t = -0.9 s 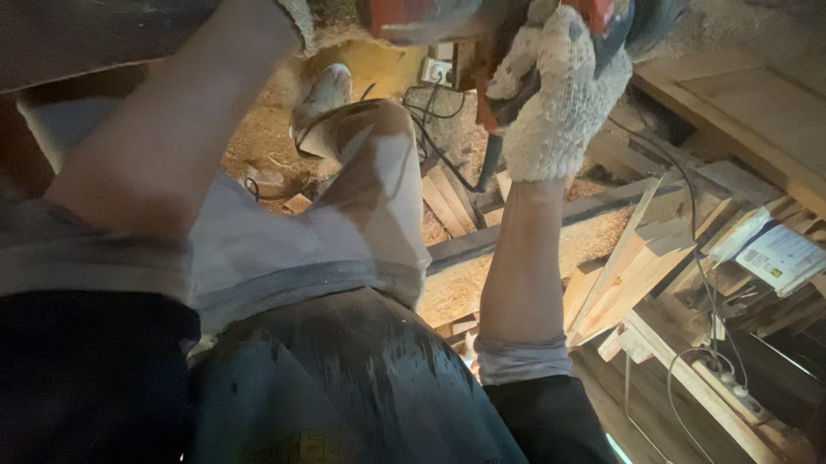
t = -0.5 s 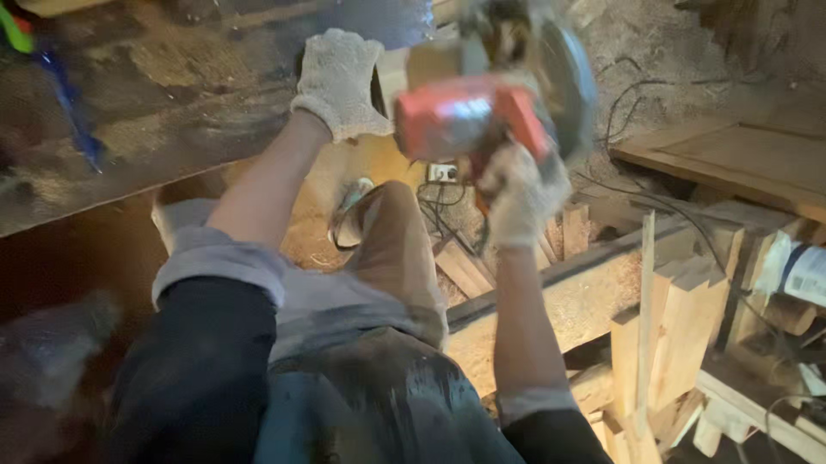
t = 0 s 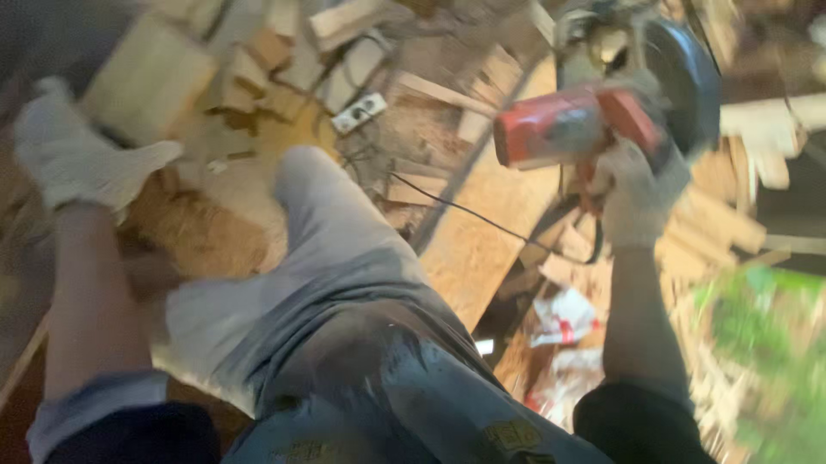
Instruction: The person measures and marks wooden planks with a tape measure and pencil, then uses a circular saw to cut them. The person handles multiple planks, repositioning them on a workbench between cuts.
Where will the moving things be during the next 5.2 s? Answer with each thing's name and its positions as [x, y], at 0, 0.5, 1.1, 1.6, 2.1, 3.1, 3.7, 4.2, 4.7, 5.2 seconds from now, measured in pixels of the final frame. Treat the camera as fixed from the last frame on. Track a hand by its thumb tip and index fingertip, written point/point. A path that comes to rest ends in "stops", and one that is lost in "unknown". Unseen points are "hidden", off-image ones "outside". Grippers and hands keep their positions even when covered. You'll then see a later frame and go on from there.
red and grey circular saw: [619, 110] [561, 156] [524, 151] stops
short wooden block: [148, 80] [136, 96] outside outside outside outside stops
wide wooden plank with a dark mark: hidden hidden outside outside outside [30, 53] [151, 17] [151, 6] outside outside
left hand: [171, 155]/[64, 99] [160, 148]/[40, 99] outside outside outside [92, 121]/[18, 77] [206, 76]/outside [183, 108]/[103, 54] [211, 62]/outside [210, 87]/[120, 24]
right hand: [619, 140]/[606, 142] [507, 169]/[511, 170] [358, 165]/[360, 151] [311, 187]/[311, 163] [308, 183]/[306, 156] [309, 221]/[312, 200] [293, 216]/[298, 199] [285, 215]/[290, 196] [281, 156]/[283, 147] [227, 76]/[178, 35]

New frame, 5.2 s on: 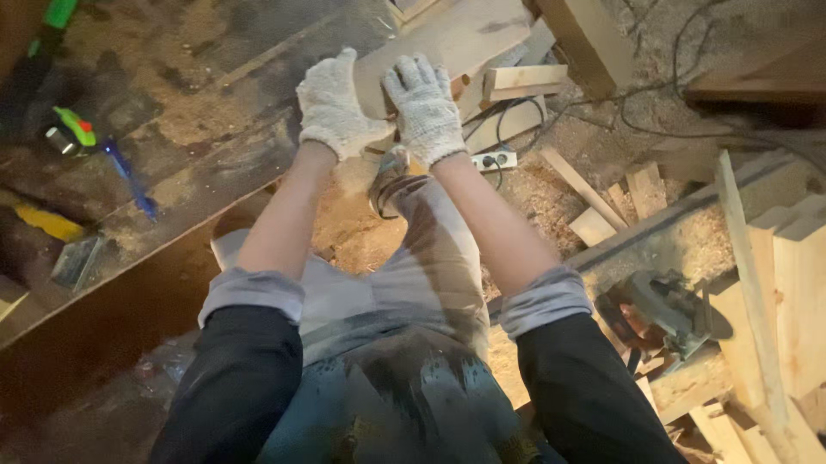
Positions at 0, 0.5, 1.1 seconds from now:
wide wooden plank with a dark mark: [441, 49] [399, 85] [411, 82]
left hand: [389, 127]/[352, 54] [387, 126]/[360, 73] [384, 128]/[360, 77]
right hand: [405, 120]/[388, 77] [484, 211]/[489, 191] [586, 294]/[592, 293]

